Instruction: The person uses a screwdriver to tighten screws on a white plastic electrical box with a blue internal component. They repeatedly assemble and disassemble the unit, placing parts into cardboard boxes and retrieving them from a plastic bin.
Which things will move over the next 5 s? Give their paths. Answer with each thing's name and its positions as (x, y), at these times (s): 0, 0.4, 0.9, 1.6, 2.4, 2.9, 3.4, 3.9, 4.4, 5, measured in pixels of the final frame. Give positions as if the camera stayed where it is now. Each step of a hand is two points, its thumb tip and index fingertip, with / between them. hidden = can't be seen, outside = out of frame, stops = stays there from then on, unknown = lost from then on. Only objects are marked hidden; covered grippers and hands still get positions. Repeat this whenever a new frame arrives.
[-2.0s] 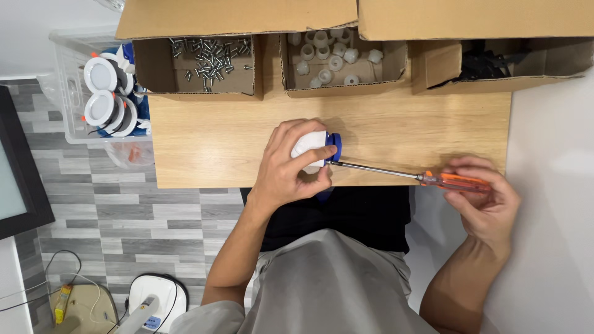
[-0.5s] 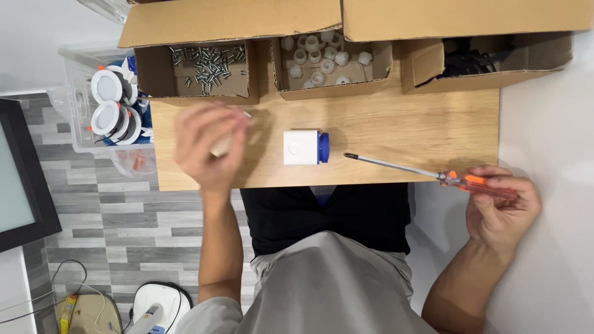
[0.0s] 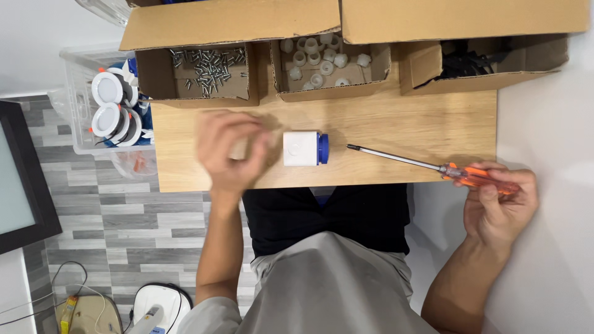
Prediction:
orange-handled screwdriver: (442, 169) (437, 171) (426, 170) (415, 169) (408, 170) stops
left hand: (265, 133)/(261, 131) (329, 157)/(315, 134) (329, 159)/(318, 150) (323, 160)/(320, 149) (320, 160)/(325, 152) (320, 162)/(325, 153) (319, 160)/(323, 154) stops
right hand: (488, 186)/(494, 177) (488, 186)/(491, 176) (474, 183)/(479, 174) (459, 179)/(464, 170) (436, 181)/(446, 171) (444, 171)/(441, 164) (451, 168)/(436, 161) (435, 181)/(450, 159) (436, 180)/(446, 173) (443, 173)/(449, 167)

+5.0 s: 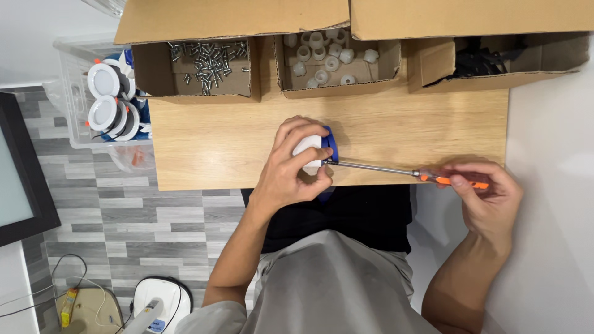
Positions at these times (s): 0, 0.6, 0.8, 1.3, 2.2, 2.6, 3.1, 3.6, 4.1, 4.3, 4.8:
orange-handled screwdriver: (417, 173) (417, 173) (420, 173) (426, 177) (421, 113) (414, 114) (399, 112) (404, 143) stops
white plastic electrical box: (308, 152) (308, 152) (308, 153) (305, 152) (322, 142) (323, 144) (315, 159) (310, 141) stops
blue socket with flip lid: (330, 145) (330, 144) (330, 143) (323, 145) (334, 147) (335, 142) (315, 150) (350, 200) (440, 185) (502, 158) hidden
thin black gasket: hidden hidden hidden hidden hidden hidden hidden hidden hidden (545, 133) (556, 69)
left hand: (322, 163)/(329, 156) (322, 161)/(329, 156) (324, 161)/(329, 157) (327, 160)/(322, 166) (343, 166)/(341, 127) (345, 171)/(355, 131) (333, 176)/(336, 135) (356, 231)/(367, 184) (443, 243)/(482, 178) (502, 238)/(565, 171) unknown
right hand: (453, 175)/(459, 169) (456, 180)/(460, 173) (456, 183)/(465, 179) (459, 196)/(468, 199) (448, 145)/(457, 139) (438, 151)/(444, 144) (420, 153)/(424, 150) (422, 171)/(429, 166) (482, 144)/(483, 151) (579, 119)/(578, 129) outside

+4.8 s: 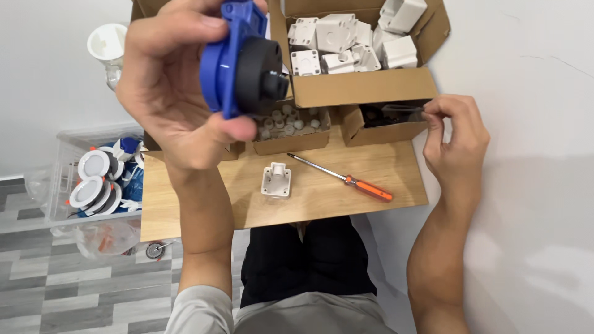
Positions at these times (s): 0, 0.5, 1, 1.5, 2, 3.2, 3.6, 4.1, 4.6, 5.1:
orange-handled screwdriver: (345, 179) (345, 179) (345, 178) (389, 73) (328, 72) (313, 69) (340, 76) (311, 88) (303, 76) (306, 103)
blue socket with flip lid: (241, 63) (169, 47) (129, 51) (123, 52) (156, 39) (186, 36) (158, 48) (175, 53) (184, 40) (181, 56)
left hand: (249, 128)/(210, 32) (85, 61)/outside (28, 32)/outside (43, 19)/(123, 13) outside/(169, 15) outside/(208, 23) outside/(169, 26) (132, 7)/(198, 33) outside/(201, 22) (157, 23)/(212, 53)
right hand: (441, 112)/(430, 112) (346, 148)/(349, 137) (335, 176)/(334, 171) (394, 85)/(392, 71) (312, 66)/(294, 69) (320, 56)/(271, 63) (350, 61)/(308, 69) (328, 68)/(273, 88) (307, 73)/(260, 78) (287, 108)/(263, 101)

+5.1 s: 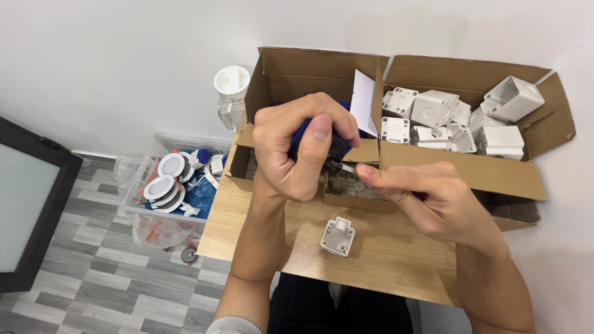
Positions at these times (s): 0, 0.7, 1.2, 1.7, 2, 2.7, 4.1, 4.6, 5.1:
orange-handled screwdriver: (408, 188) (410, 186) (405, 179) (397, 188) (395, 158) (473, 168) (462, 177) (472, 189) (529, 171)
blue socket with flip lid: (327, 141) (318, 143) (321, 131) (323, 137) (312, 108) (359, 104) (403, 144) (419, 171) (415, 167)
left hand: (323, 118)/(348, 140) (297, 104)/(335, 126) (302, 100)/(337, 115) (315, 102)/(341, 124) (286, 82)/(324, 86) (384, 146)/(355, 62) (419, 198)/(410, 107) (415, 235)/(439, 130) (415, 210)/(439, 129)
right hand: (383, 186)/(364, 175) (426, 172)/(373, 178) (410, 168)/(357, 169) (367, 185)/(347, 171) (391, 159)/(371, 138) (471, 158)/(456, 142) (454, 171)/(449, 151) (422, 211)/(446, 151) (501, 172)/(467, 139)

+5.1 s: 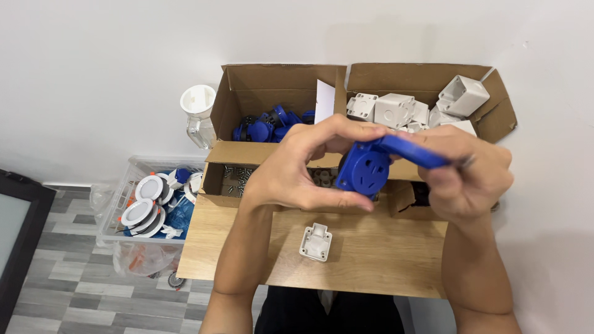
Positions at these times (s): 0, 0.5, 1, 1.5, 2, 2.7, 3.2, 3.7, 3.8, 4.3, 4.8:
orange-handled screwdriver: (464, 163) (471, 119) (474, 134) (413, 199) (423, 181) (426, 180) (443, 189) (445, 189) (445, 188) (444, 186) (446, 222)
blue socket with flip lid: (366, 169) (371, 171) (369, 171) (372, 171) (362, 158) (370, 164) (380, 167) (373, 149) (376, 152) (383, 160) (379, 171)
left hand: (369, 210)/(379, 132) (370, 210)/(385, 117) (368, 210)/(389, 129) (364, 221)/(386, 119) (374, 210)/(367, 144) (385, 194)/(376, 135) (374, 197)/(367, 126) (371, 188)/(369, 122) (376, 195)/(371, 123) (377, 190)/(375, 120) (379, 210)/(382, 143)
right hand: (439, 167)/(412, 139) (456, 120)/(436, 146) (459, 134)/(431, 142) (372, 205)/(399, 155) (391, 190)/(394, 141) (374, 189)/(397, 130) (393, 188)/(417, 150) (415, 176)/(443, 124) (410, 182)/(439, 120) (384, 178)/(422, 130) (397, 190)/(403, 190)

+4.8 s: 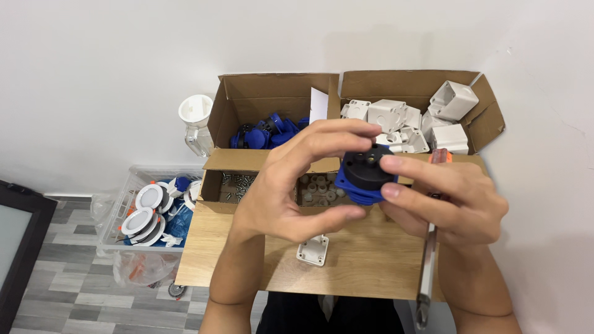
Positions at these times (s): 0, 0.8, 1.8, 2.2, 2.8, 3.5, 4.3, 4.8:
orange-handled screwdriver: (433, 221) (358, 235) (366, 203) (441, 205) (425, 206) (420, 213) (415, 161) (416, 168)
white plastic electrical box: (312, 249) (313, 244) (332, 203) (384, 160) (357, 162) (367, 168) (384, 155) (384, 165)
blue socket with flip lid: (367, 173) (269, 95) hidden hidden hidden hidden hidden hidden
left hand: (366, 210)/(366, 146) (290, 110)/(267, 73) (276, 96)/(273, 100) (370, 193)/(364, 106) (344, 191)/(358, 114) (348, 191)/(366, 114) (378, 183)/(370, 96) (368, 191)/(362, 99)
right hand: (387, 191)/(392, 191) (331, 254)/(342, 237) (343, 230)/(324, 195) (393, 196)/(411, 151) (363, 198)/(396, 146) (360, 210)/(383, 142) (368, 175)/(365, 115) (363, 184)/(363, 129)

